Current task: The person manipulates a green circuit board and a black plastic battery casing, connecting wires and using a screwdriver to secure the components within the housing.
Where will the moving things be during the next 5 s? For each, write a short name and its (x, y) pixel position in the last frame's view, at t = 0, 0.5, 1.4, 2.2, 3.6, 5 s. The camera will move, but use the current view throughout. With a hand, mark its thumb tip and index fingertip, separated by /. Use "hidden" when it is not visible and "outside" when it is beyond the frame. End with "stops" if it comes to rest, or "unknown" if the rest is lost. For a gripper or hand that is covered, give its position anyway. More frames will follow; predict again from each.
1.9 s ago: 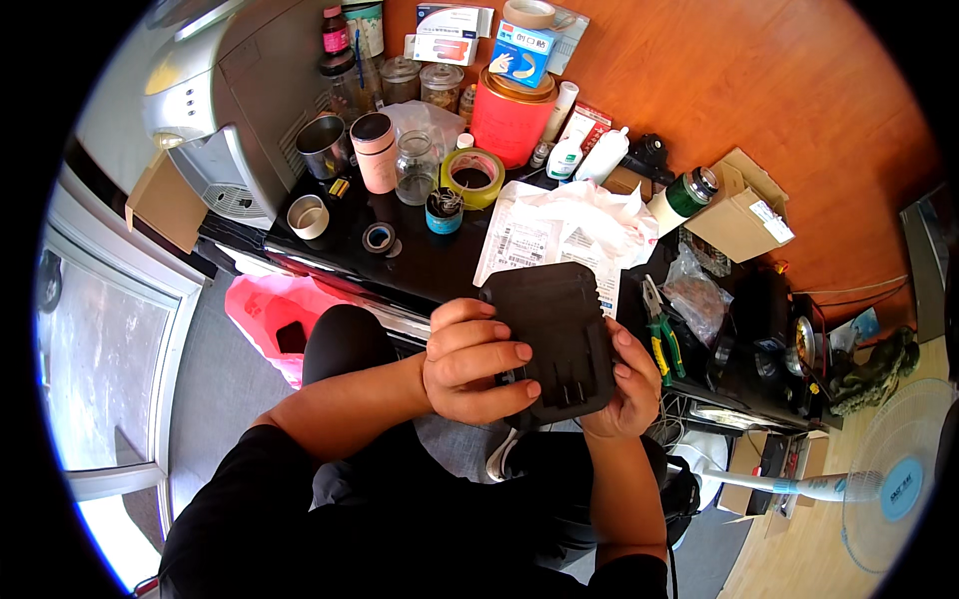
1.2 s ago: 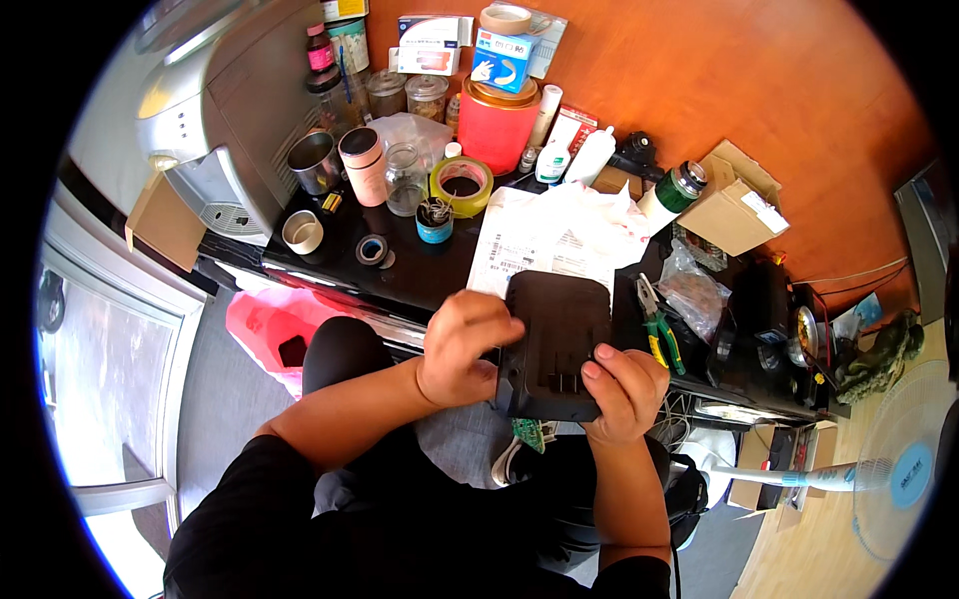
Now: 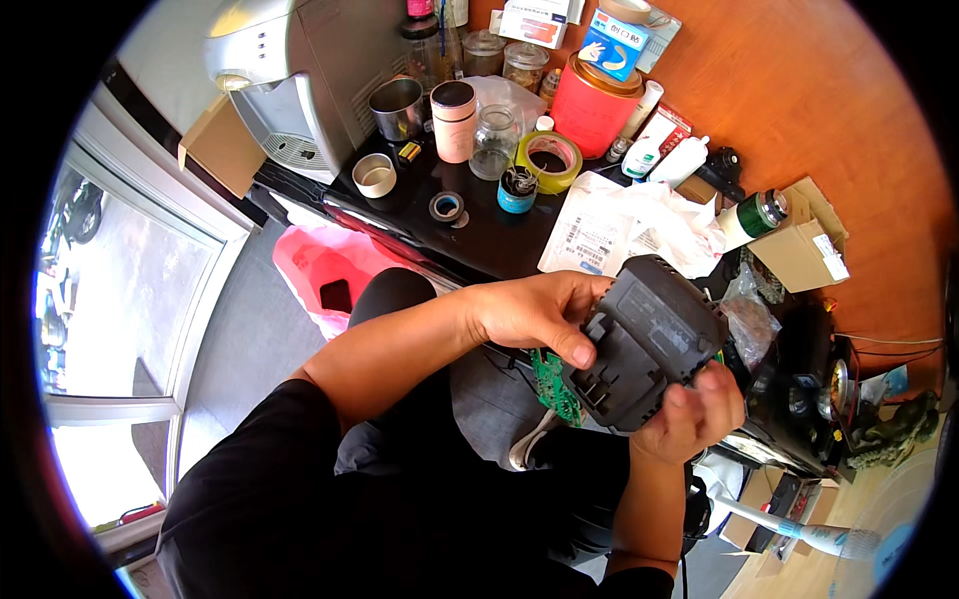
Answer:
black plastic battery casing: (647, 343) (646, 315) (649, 304) (641, 293) (634, 286) (632, 281)
green circuit board with wires: (554, 385) (563, 376) (578, 360) stops
left hand: (590, 369)/(643, 321) (591, 373)/(650, 296) (598, 365)/(646, 278) (600, 318)/(638, 262) (616, 314)/(631, 262) (615, 309)/(619, 279)
right hand: (650, 385)/(674, 385) (695, 392)/(690, 324) (640, 380)/(641, 327) (640, 353)/(620, 331) (646, 335)/(619, 314) (648, 315)/(620, 296)

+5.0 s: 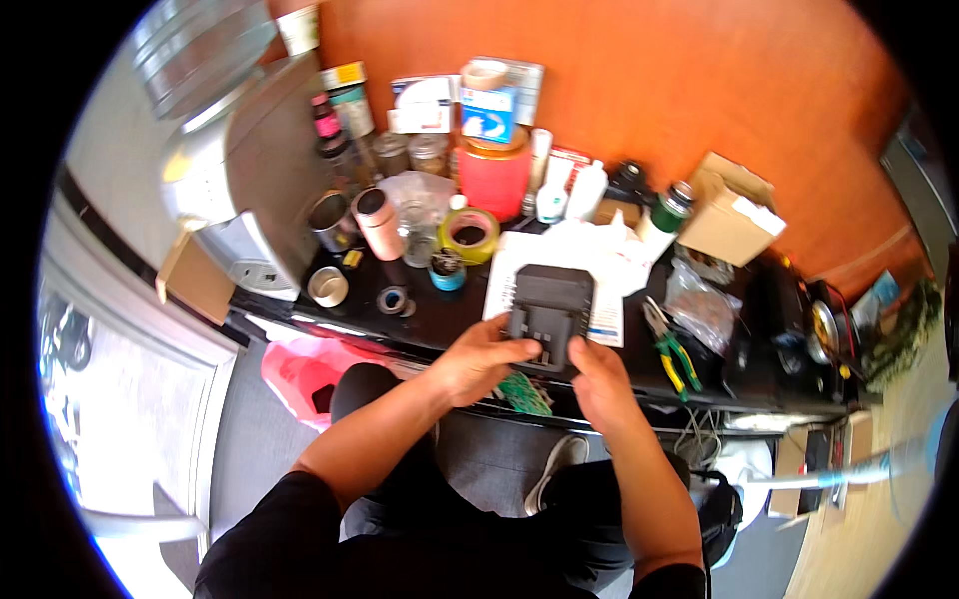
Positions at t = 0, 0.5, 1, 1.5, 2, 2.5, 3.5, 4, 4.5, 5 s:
black plastic battery casing: (548, 316) (538, 322) (493, 321) (477, 297) (482, 295) (495, 300) (482, 284) stops
green circuit board with wires: (524, 394) (515, 391) (480, 388) (471, 366) (482, 369) (501, 371) (495, 360) stops
blue-handled screwdriver: hidden hidden hidden (513, 212) (572, 370) (556, 390) (530, 380) (547, 379) (536, 376) (542, 372)
left hand: (536, 346)/(540, 319) (533, 347)/(535, 325) (486, 322)/(493, 323) (465, 317)/(478, 299) (488, 341)/(474, 296) (508, 358)/(478, 302) (498, 340)/(468, 289) (495, 334)/(472, 282) stops
right hand: (571, 341)/(545, 333) (600, 306)/(577, 324) (521, 219)/(514, 218) (518, 212)/(515, 205) (578, 374)/(616, 358) (545, 398)/(577, 395) (519, 387)/(529, 370) (542, 382)/(549, 368) (528, 378)/(537, 364) (533, 374)/(543, 360)

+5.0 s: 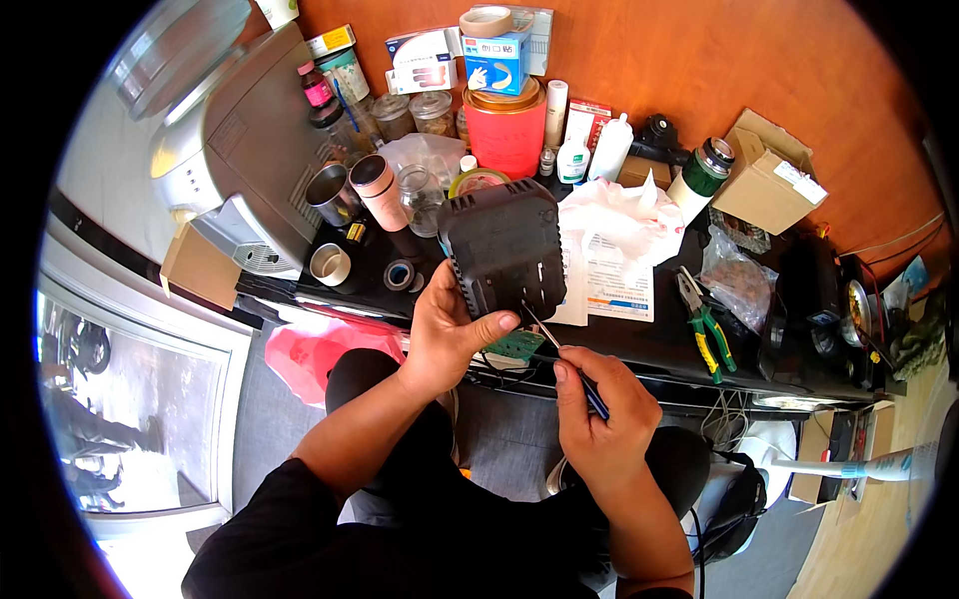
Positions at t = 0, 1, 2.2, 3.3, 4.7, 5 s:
black plastic battery casing: (503, 253) (504, 251) (512, 266) (553, 288) (555, 335) (565, 329)
green circuit board with wires: (514, 346) (507, 339) (531, 365) (528, 377) (497, 397) (482, 430)
blue-handled screwdriver: (569, 364) (615, 381) (574, 423) (618, 332) (566, 363) (593, 367)
left hand: (515, 318)/(493, 254) (507, 327)/(501, 246) (466, 326)/(520, 262) (539, 334)/(531, 276) (519, 291)/(554, 287) (494, 271)/(544, 254)
right hand: (559, 366)/(571, 350) (625, 392)/(631, 381) (567, 439)/(578, 427) (598, 317)/(584, 329) (584, 367)/(563, 317) (636, 364)/(597, 312)

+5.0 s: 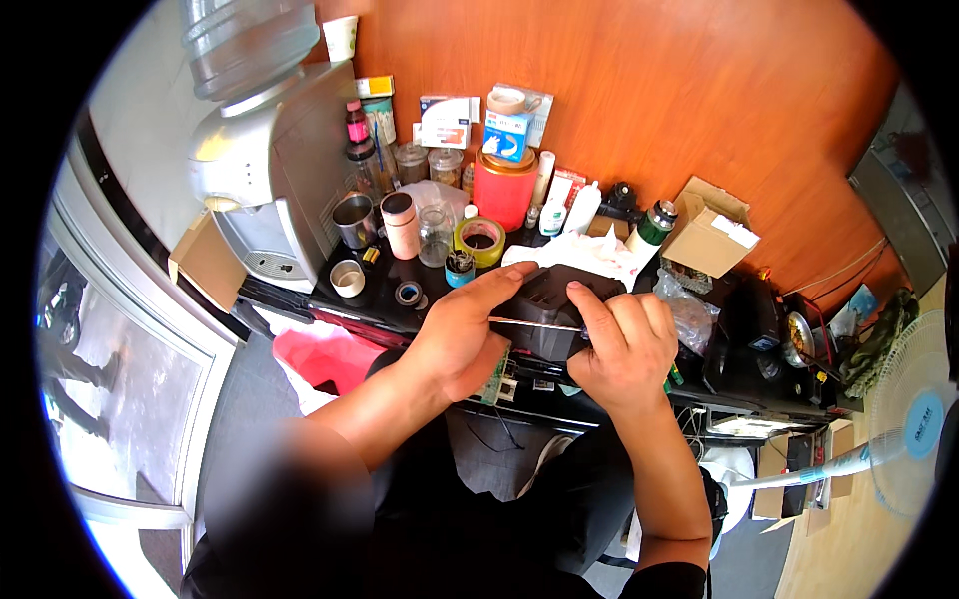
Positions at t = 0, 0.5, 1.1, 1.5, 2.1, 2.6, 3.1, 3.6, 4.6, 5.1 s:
black plastic battery casing: (554, 308) (558, 318) (551, 289) (506, 280) (497, 274) (498, 275) (504, 281) stops
green circuit board with wires: (496, 380) (504, 393) (520, 384) (516, 360) (504, 357) (502, 361) (492, 367) stops
blue-handled screwdriver: (572, 329) (554, 348) (504, 325) (542, 322) (543, 326) (545, 326) (556, 335) stops
left hand: (512, 271)/(540, 267) (498, 330)/(522, 306) (496, 307)/(530, 296) (447, 265)/(523, 274) (446, 261)/(526, 269) (451, 263)/(527, 271) (455, 262)/(529, 265) (454, 262)/(526, 264) (456, 263)/(531, 271) (460, 259)/(526, 261)
right hand: (599, 333)/(576, 290) (569, 334)/(547, 308) (522, 321)/(518, 290) (553, 338)/(547, 314) (556, 339)/(550, 321) (557, 338)/(550, 321) (565, 343)/(559, 331) (564, 343)/(558, 331) (563, 340)/(559, 327) (561, 345)/(574, 328)

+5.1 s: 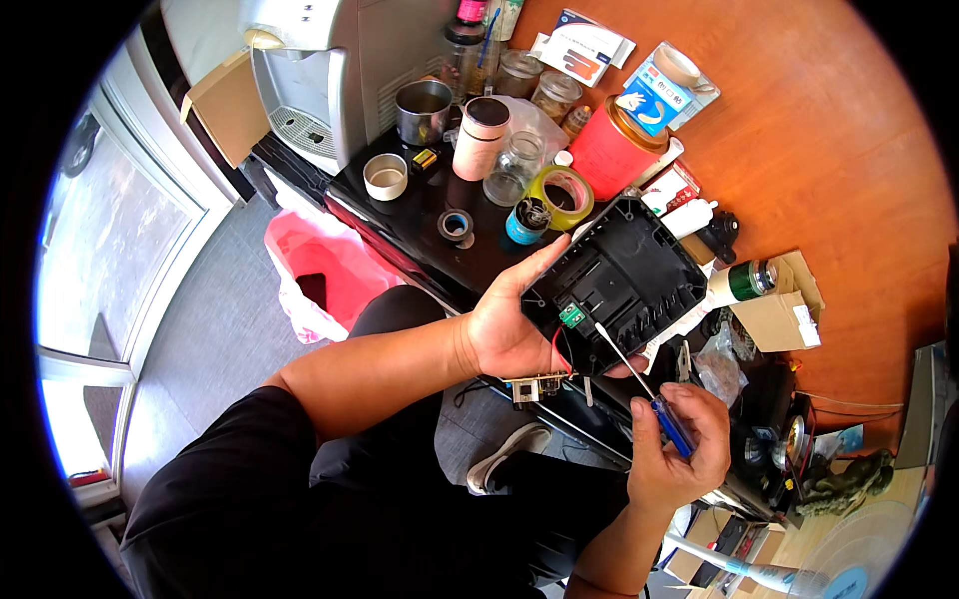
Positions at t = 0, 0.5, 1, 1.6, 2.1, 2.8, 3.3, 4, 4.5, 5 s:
black plastic battery casing: (614, 286) (616, 292) (619, 304) (619, 307) (594, 266) (569, 236) stops
green circuit board with wires: (541, 386) (542, 390) (536, 394) (534, 392) (537, 358) (555, 349) stops
blue-handled screwdriver: (650, 395) (650, 406) (638, 402) (636, 397) (610, 360) (571, 333) (568, 331) (578, 335) stops
left hand: (565, 231)/(645, 276) (566, 238)/(644, 285) (570, 245)/(641, 296) (574, 245)/(641, 293) (549, 219)/(612, 252) (536, 223)/(599, 239) (538, 225)/(594, 237) (535, 220)/(600, 231) stops
right hand: (640, 400)/(672, 396) (651, 419)/(693, 402) (643, 399)/(668, 382) (640, 390)/(656, 371) (613, 370)/(612, 347) (551, 364)/(578, 326) (550, 361)/(574, 325) (568, 359)/(587, 327) (586, 351)/(598, 329) (575, 352)/(588, 330)

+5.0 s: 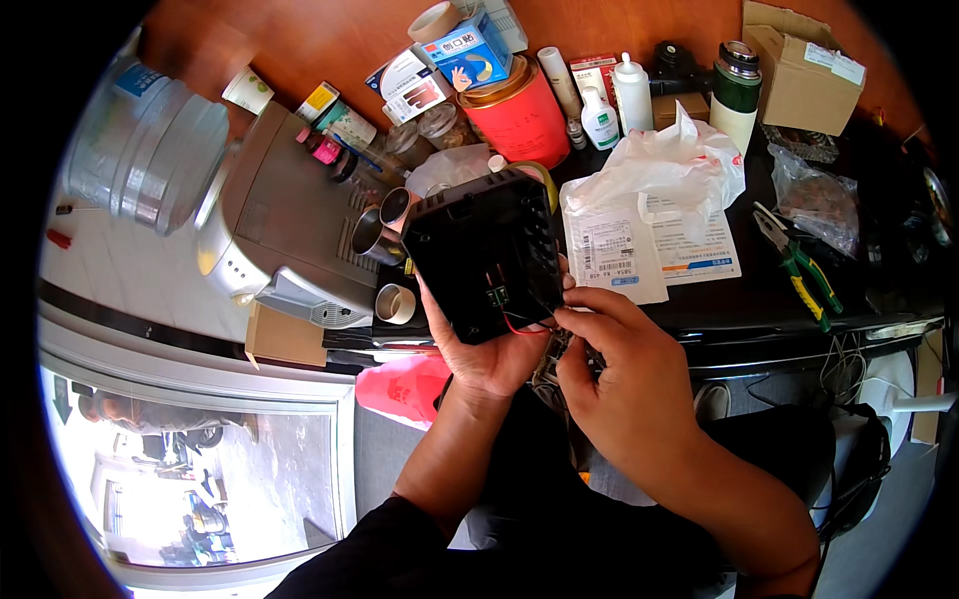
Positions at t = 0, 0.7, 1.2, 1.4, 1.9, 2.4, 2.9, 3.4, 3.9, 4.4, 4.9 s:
black plastic battery casing: (482, 255) (484, 256) (490, 257) (494, 259) (496, 246) (467, 289) (477, 292) (486, 273) (523, 269) (523, 261) (516, 249)
blue-handled screwdriver: (571, 328) (570, 327) (573, 328) (572, 328) (574, 321) (549, 347) (556, 356) (559, 353) (576, 349) (585, 336) (587, 325)
left hand: (414, 283)/(520, 220) (419, 287)/(520, 219) (423, 279)/(518, 220) (426, 276)/(518, 219) (429, 265)/(529, 211) (423, 279)/(532, 204) (423, 278)/(529, 214) (425, 275)/(547, 252) (440, 266)/(534, 223) (431, 265)/(526, 219) (435, 254)/(524, 209)
right hand: (572, 348)/(570, 316) (573, 344)/(568, 315) (574, 348)/(569, 317) (571, 351)/(569, 319) (577, 334)/(569, 303) (564, 369)/(545, 337) (571, 372)/(548, 343) (567, 362)/(562, 341) (581, 351)/(583, 346) (579, 341)/(590, 332) (586, 327)/(598, 319)

